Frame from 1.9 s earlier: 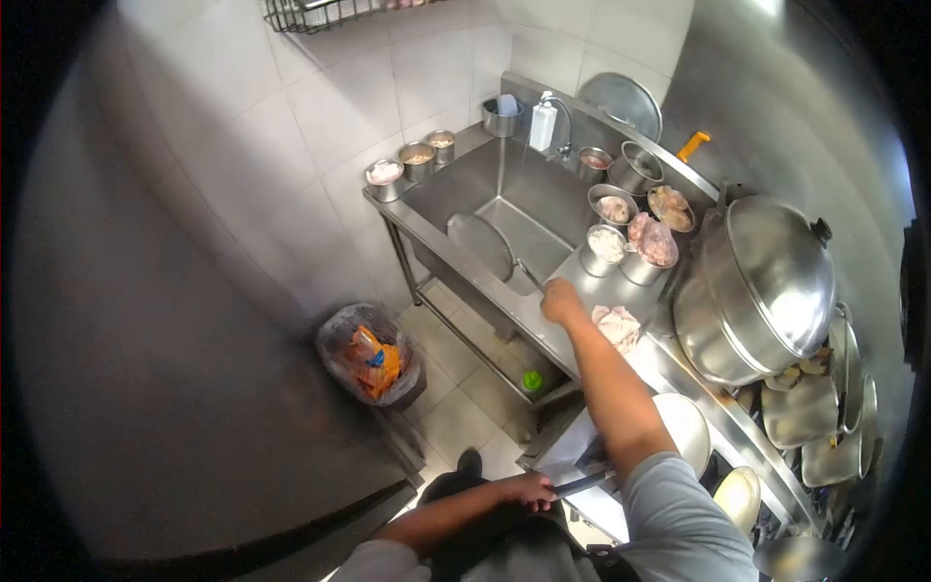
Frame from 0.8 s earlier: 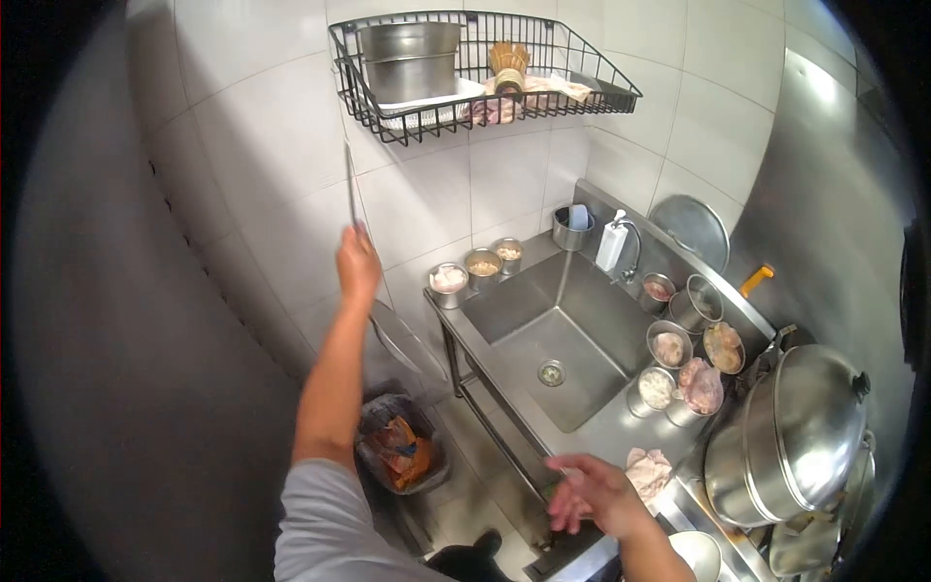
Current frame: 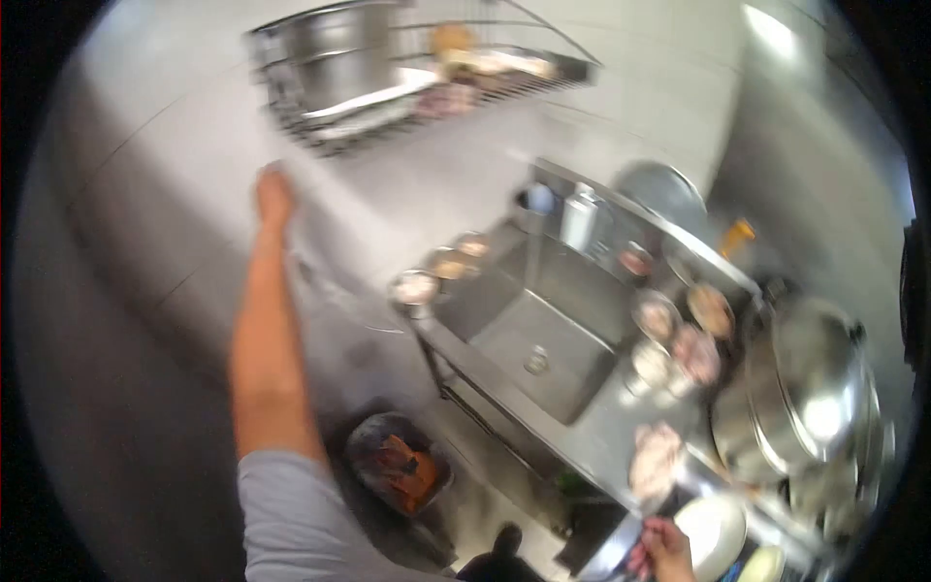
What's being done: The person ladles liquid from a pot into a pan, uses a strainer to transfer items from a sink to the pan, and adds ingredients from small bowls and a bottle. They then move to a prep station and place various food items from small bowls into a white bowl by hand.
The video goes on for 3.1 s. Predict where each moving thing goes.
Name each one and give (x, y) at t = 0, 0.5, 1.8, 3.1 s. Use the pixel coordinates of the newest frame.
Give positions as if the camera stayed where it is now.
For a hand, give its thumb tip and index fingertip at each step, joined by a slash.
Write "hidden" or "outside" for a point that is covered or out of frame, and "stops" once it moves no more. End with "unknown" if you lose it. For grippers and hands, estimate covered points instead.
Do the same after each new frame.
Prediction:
round mesh strainer with long handle: (349, 298) (336, 283) stops
long steel ladle: hidden (874, 463) hidden outside
silver frying pan with black handle: (710, 535) (710, 535) (700, 551) (694, 553)
left hand: (283, 168)/(278, 170) (459, 362)/(450, 349) outside outside
right hand: (648, 533)/(647, 524) outside unknown

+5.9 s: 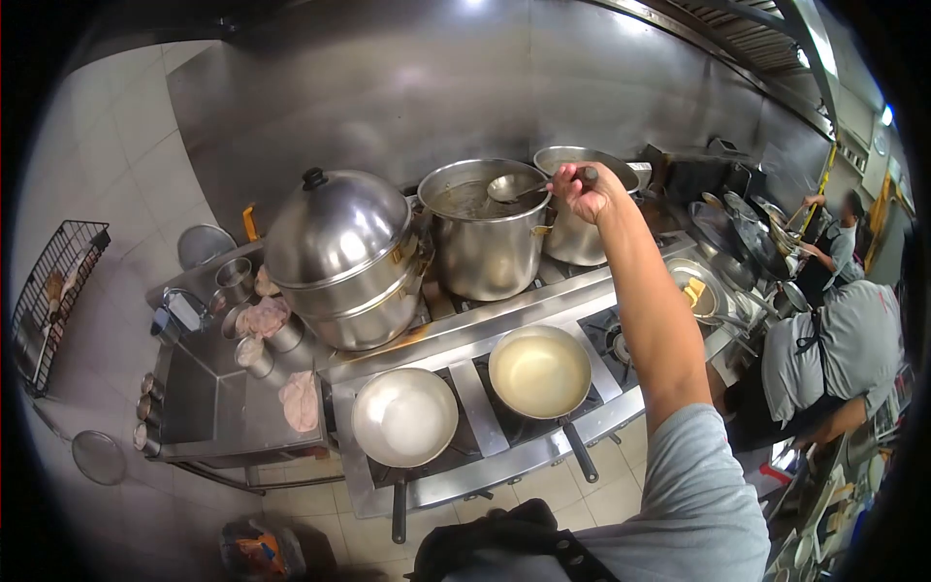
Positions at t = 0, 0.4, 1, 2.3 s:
long steel ladle: (524, 188) (484, 272) (384, 480) (374, 496)

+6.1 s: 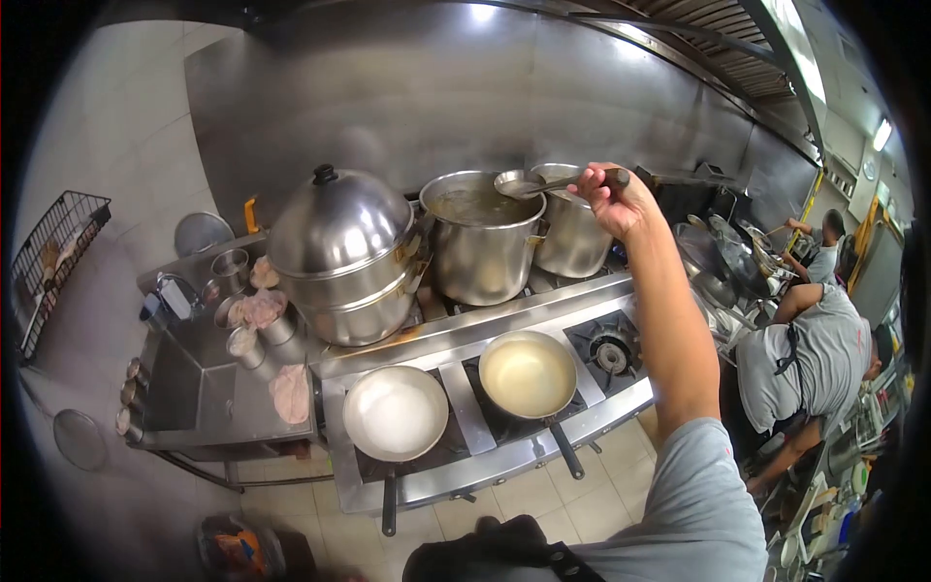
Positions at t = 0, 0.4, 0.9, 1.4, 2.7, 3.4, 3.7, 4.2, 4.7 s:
long steel ladle: (541, 185) (468, 316) (387, 477) (409, 465) (634, 579) outside hidden hidden hidden
left hand: (355, 574)/(358, 575) (374, 516)/(377, 523) (367, 522)/(374, 528) (374, 567)/(376, 573) outside unknown
right hand: (592, 162)/(575, 179) (580, 309)/(536, 326) (418, 502)/(416, 509) (435, 515)/(438, 521) outside unknown

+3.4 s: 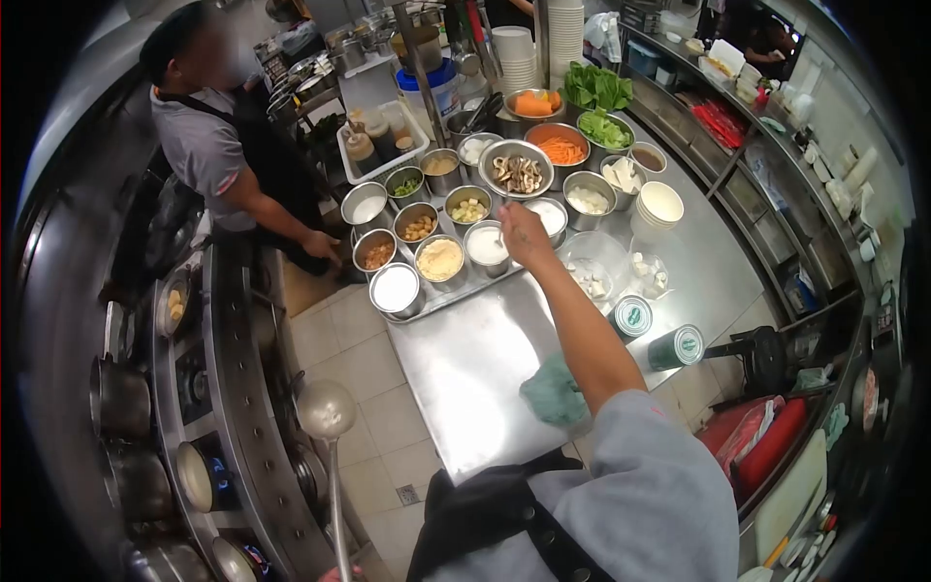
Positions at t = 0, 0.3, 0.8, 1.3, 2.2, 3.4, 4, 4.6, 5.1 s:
long steel ladle: (333, 463) (399, 410) (432, 385) (444, 377) (412, 390) (393, 403) (396, 403) (490, 346) (505, 332)
small metal spoon: (503, 233) (532, 217) (541, 221) (493, 281) (471, 233) (464, 237) (471, 244) (575, 205) (579, 208)
left hand: outside/(355, 580) (368, 568)/(375, 555) (388, 523)/(397, 509) (395, 514)/(404, 502) (383, 531)/(392, 519) (380, 540)/(387, 528) (381, 541)/(387, 529) (422, 478)/(435, 468) (445, 450)/(456, 440)
right hand: (501, 208)/(504, 215) (531, 207)/(522, 218) (552, 208)/(540, 215) (530, 251)/(518, 261) (474, 224)/(469, 228) (481, 217)/(473, 227) (494, 218)/(485, 229) (595, 187)/(589, 194) (614, 191)/(602, 196)

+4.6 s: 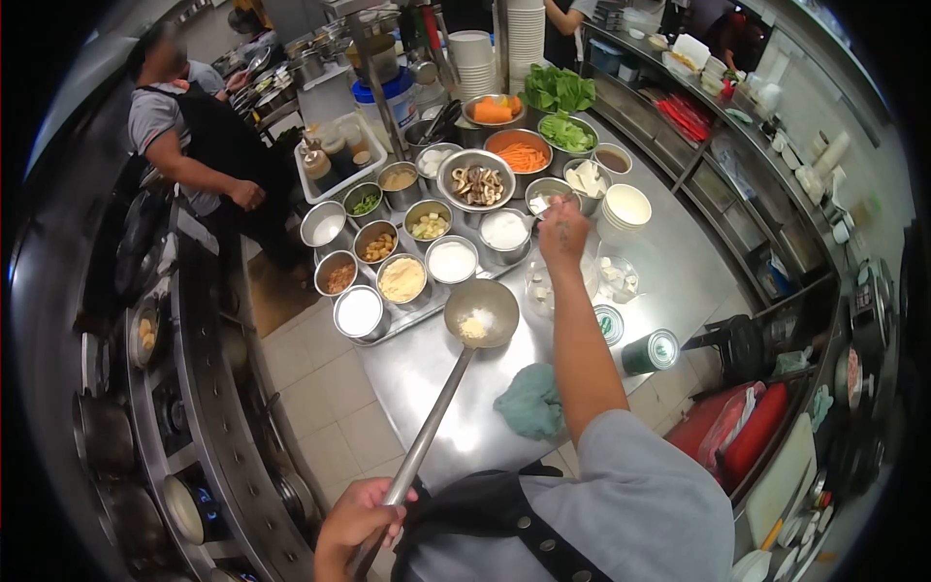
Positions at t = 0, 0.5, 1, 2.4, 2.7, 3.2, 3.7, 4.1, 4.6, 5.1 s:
long steel ladle: (457, 372) (471, 358) (472, 357) (414, 429) (319, 461) (246, 428) (200, 361) (211, 287) (189, 264) (186, 262)
small metal spoon: (538, 215) (542, 218) (543, 213) (464, 255) (442, 269) hidden hidden hidden hidden hidden
squeeze bottle with tan cap: (317, 166) (317, 166) (317, 166) (317, 166) (317, 166) (317, 166) (317, 166) (307, 166) (271, 179) (264, 177)
left hand: (402, 509)/(413, 498) (420, 481)/(431, 469) (424, 477)/(436, 463) outside/(398, 567) outside/(357, 580) (262, 506)/(265, 497) (201, 442)/(208, 433) (182, 374)/(190, 367) (165, 335)/(172, 329) (161, 332)/(168, 327)
right hand: (559, 196)/(552, 203) (579, 199)/(566, 205) (561, 194)/(551, 202) (466, 223)/(471, 232) (440, 220)/(464, 204) (311, 365)/(321, 350) (269, 199)/(298, 167) (294, 173)/(311, 154) (255, 204)/(252, 201) (253, 199)/(252, 197)

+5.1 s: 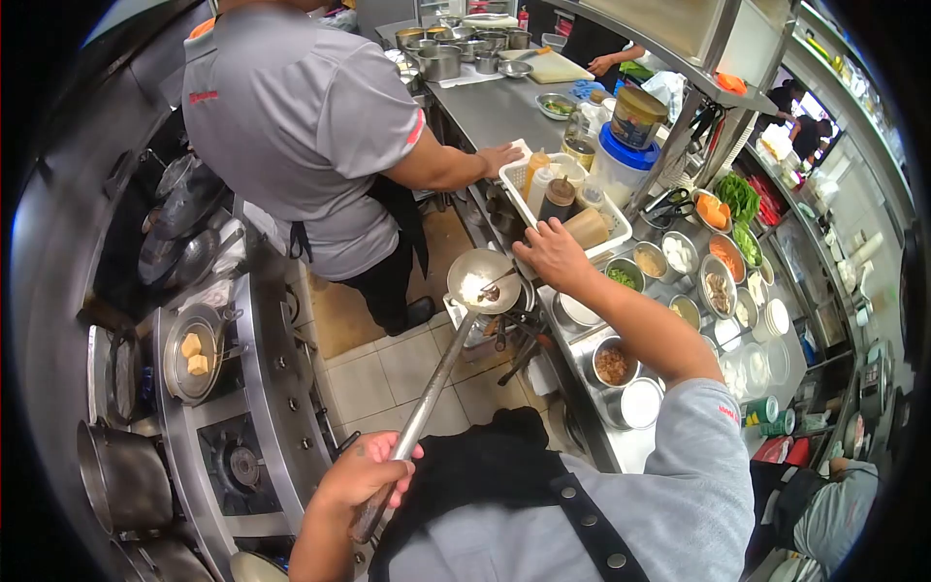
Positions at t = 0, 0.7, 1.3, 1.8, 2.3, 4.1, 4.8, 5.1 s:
long steel ladle: (455, 342) (463, 333) (376, 387) (366, 374) hidden outside outside outside
squeeze bottle of dark sauce: (589, 196) hidden hidden (537, 182) (506, 274) hidden hidden hidden
left hand: (411, 467)/(417, 453) (444, 453)/(448, 439) (387, 492)/(390, 482) (350, 497)/(355, 484) unknown
right hand: (533, 251)/(527, 245) (558, 232)/(570, 207) (523, 201)/(533, 183) (506, 189)/(538, 135) (464, 288)/(447, 279) (498, 201)/(504, 171) outside outside

